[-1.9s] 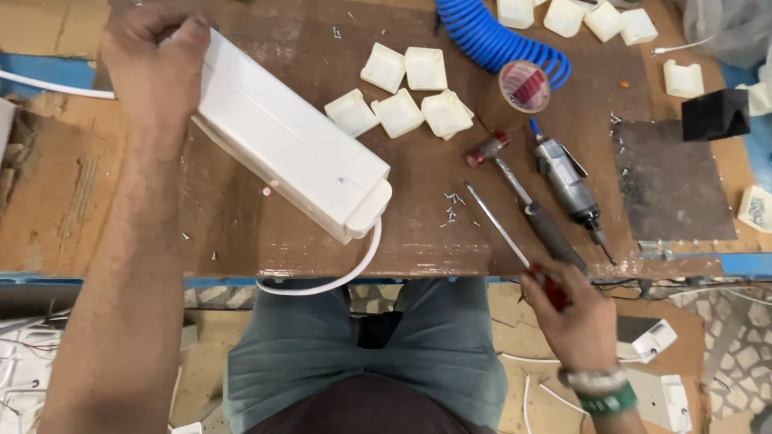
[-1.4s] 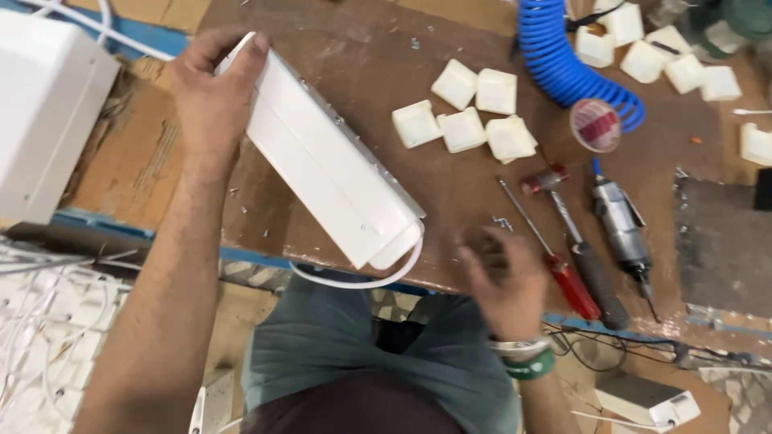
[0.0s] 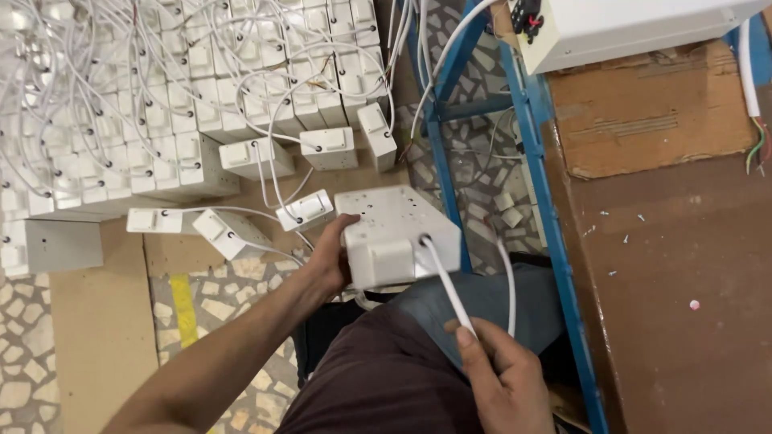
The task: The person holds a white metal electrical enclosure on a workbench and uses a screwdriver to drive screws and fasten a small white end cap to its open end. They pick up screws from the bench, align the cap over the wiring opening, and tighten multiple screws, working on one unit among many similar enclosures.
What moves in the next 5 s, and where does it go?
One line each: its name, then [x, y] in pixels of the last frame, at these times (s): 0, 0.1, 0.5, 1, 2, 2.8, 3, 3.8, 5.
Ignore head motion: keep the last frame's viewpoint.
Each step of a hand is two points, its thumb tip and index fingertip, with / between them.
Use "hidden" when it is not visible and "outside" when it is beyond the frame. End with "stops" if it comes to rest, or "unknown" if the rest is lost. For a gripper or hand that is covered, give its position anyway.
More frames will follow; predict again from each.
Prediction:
white metal enclosure with cable: [396, 235] [394, 239] [378, 243] [347, 221] [323, 172] [361, 191] stops
white metal enclosure with cable: [633, 29] [633, 29] [633, 29] [633, 29] [633, 29] [633, 29] [633, 29] [634, 60] outside
left hand: [358, 219]/[364, 233] [353, 219]/[368, 234] [364, 229]/[376, 238] [367, 231]/[367, 232] [309, 158]/[311, 162] [379, 86]/[368, 77] [464, 20]/[456, 24] [557, 156]/[551, 158] outside
right hand: [465, 334]/[456, 330] [444, 320]/[431, 320] [378, 295]/[364, 299] [382, 310]/[371, 312] [401, 304]/[409, 280] [435, 332]/[440, 312] [440, 325]/[445, 306] [729, 124]/[699, 131] outside/[660, 398]

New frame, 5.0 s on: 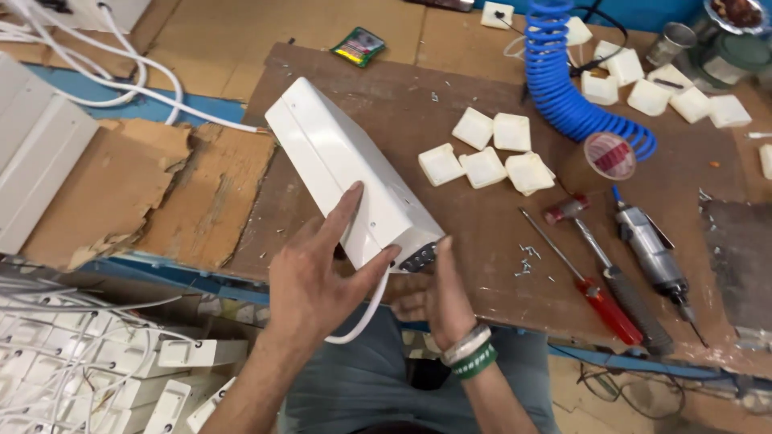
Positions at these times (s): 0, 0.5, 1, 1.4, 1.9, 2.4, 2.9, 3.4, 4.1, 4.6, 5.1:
white metal enclosure with cable: [352, 176] [384, 165] [388, 170] stops
small white end cap: [440, 165] [440, 165] [484, 213] [495, 338] [472, 323] [474, 319] [471, 325] [468, 311] [466, 289] [466, 284] [471, 295]
small silver screw: hidden hidden hidden hidden hidden hidden hidden hidden [489, 308] [475, 311] [474, 321]
left hand: [393, 257]/[352, 185] [429, 252]/[408, 189] [445, 373]/[434, 331] [496, 354]/[501, 344] [473, 332]/[477, 323] [478, 334]/[481, 322] [475, 337]/[472, 316] [452, 308]/[467, 307] [454, 304]/[462, 303] [456, 303]/[464, 297] [457, 311]/[465, 305]
right hand: [447, 247]/[410, 262] [467, 237]/[479, 227] [492, 232]/[493, 230] [537, 330]/[533, 329] [548, 286]/[555, 278] [506, 318]/[503, 309] [515, 301]/[519, 292] [517, 276]/[524, 272] [500, 308]/[497, 303] [484, 315]/[484, 313] [501, 305]/[505, 296]

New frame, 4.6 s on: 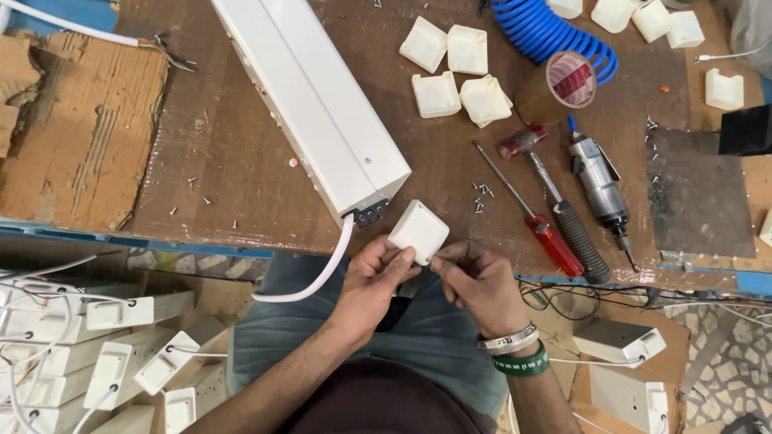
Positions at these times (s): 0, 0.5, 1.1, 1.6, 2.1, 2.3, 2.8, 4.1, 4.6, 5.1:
red-handled screwdriver: [527, 211] [527, 211] [527, 211] [533, 217] [527, 282] [498, 326] [490, 320] [504, 315] [494, 317] [501, 314]
small white end cap: [419, 231] [423, 243] [414, 270] [405, 276] [392, 241] [389, 231] [391, 230] [375, 221] [385, 222] [394, 227]
left hand: [408, 253]/[417, 245] [409, 261]/[418, 253] [388, 263]/[420, 266] [391, 281]/[405, 279] [378, 251]/[385, 240] [377, 241]/[377, 228] [381, 245]/[373, 219] [369, 235]/[361, 236] [377, 234]/[376, 230] [383, 236]/[391, 229]
right hand: [438, 263]/[438, 261] [456, 252]/[460, 241] [433, 286]/[438, 263] [525, 244]/[543, 218] [538, 319]/[534, 296] [521, 358]/[519, 330] [501, 352]/[512, 320] [513, 347]/[519, 321] [506, 351]/[512, 324] [510, 343]/[518, 320]

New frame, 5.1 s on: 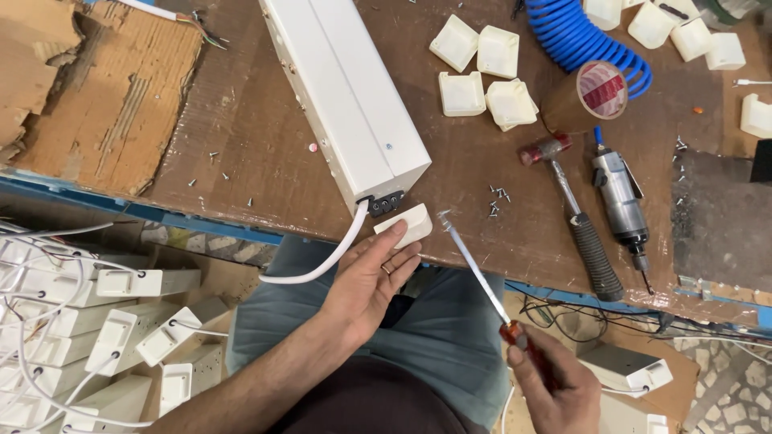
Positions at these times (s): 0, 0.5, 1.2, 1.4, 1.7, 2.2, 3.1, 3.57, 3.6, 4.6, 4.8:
white metal enclosure with cable: [345, 94] [345, 94] [345, 94] [289, 64] [262, 97] [311, 129] [302, 89] [314, 97] stops
red-handled screwdriver: [507, 321] [531, 235] [534, 237] [534, 237] [534, 237] [534, 237] [534, 237] [549, 238] [550, 239] [523, 293] [524, 302]
small white end cap: [405, 225] [421, 227] [447, 221] stops
left hand: [397, 232]/[404, 227] [411, 235]/[418, 229] [437, 302]/[423, 217] [434, 165]/[399, 102] [308, 158]/[233, 97] [266, 177]/[267, 149] [298, 213]/[299, 182] [415, 327]/[403, 294] [424, 312]/[410, 273] [463, 211]/[448, 174] [455, 192]/[469, 187]
right hand: [514, 351]/[524, 328] [531, 261]/[551, 240] [445, 226]/[467, 203] [419, 223]/[442, 202] [390, 222]/[328, 243] [328, 217]/[350, 199] [345, 237]/[377, 178] [533, 260]/[565, 234] [536, 264]/[566, 238] [539, 339]/[549, 312] [539, 345]/[547, 316]

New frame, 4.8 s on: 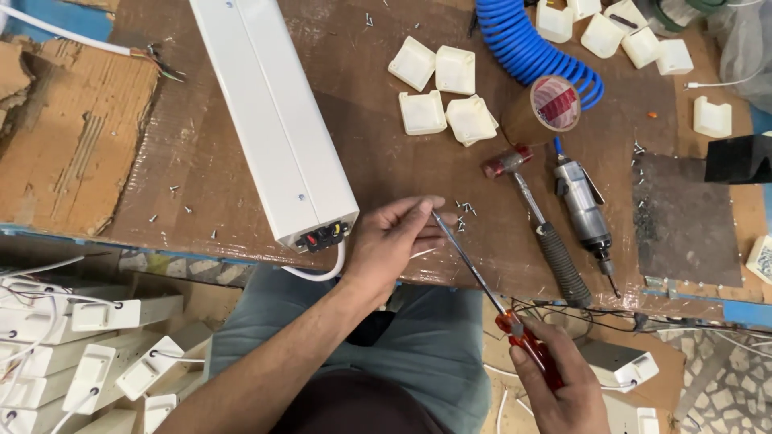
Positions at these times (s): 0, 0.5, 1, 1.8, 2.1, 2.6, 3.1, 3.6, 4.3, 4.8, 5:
red-handled screwdriver: [501, 310] [512, 316] [512, 321] [515, 325] [517, 332] [515, 328] [518, 340] [514, 346] [462, 358] [441, 340] [441, 341]
small white end cap: [422, 246] [422, 246] [422, 246] [422, 246] [422, 246] [426, 235] [425, 231] [429, 246] [364, 265] [340, 241] [342, 240]
left hand: [424, 206]/[439, 200] [429, 212]/[432, 207] [425, 217]/[436, 214] [426, 216]/[429, 229] [434, 223]/[436, 234] [427, 258]/[404, 212] [421, 251]/[415, 225] [421, 266]/[418, 242] [347, 293]/[341, 267] [324, 267]/[316, 239] [326, 264]/[315, 237]
right hand: [516, 353]/[523, 323] [529, 362]/[532, 332] [529, 365]/[535, 335] [530, 368]/[542, 337] [532, 368]/[543, 342] [541, 355]/[528, 341] [530, 378]/[535, 354] [527, 383]/[534, 359] [482, 388]/[470, 366] [458, 373]/[446, 351] [457, 375]/[445, 353]

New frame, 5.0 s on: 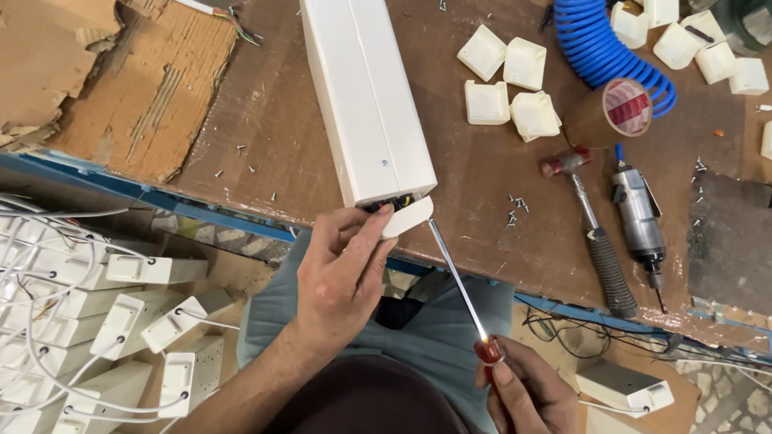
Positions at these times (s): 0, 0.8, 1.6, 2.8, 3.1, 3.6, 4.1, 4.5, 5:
red-handled screwdriver: [484, 334] [477, 340] [477, 350] [476, 338] [476, 338] [467, 325] [472, 320] [478, 326] [468, 325]
small white end cap: [408, 217] [403, 208] [411, 211] [411, 211] [445, 198] [438, 194] [433, 189] [442, 191] [442, 191]
left hand: [391, 238]/[388, 208] [382, 244]/[365, 231] [450, 266]/[464, 267] [400, 221]/[404, 219] [406, 217]/[430, 217] [426, 208]/[430, 209] [424, 203]/[423, 202] [429, 227]/[441, 218] [430, 238]/[438, 242]
right hand: [499, 369]/[486, 346] [509, 364]/[474, 357] [500, 387]/[466, 382] [483, 371]/[490, 349] [478, 369]/[487, 346] [462, 353]/[486, 327] [471, 346]/[484, 322] [493, 340]/[467, 344] [479, 356]/[481, 343]

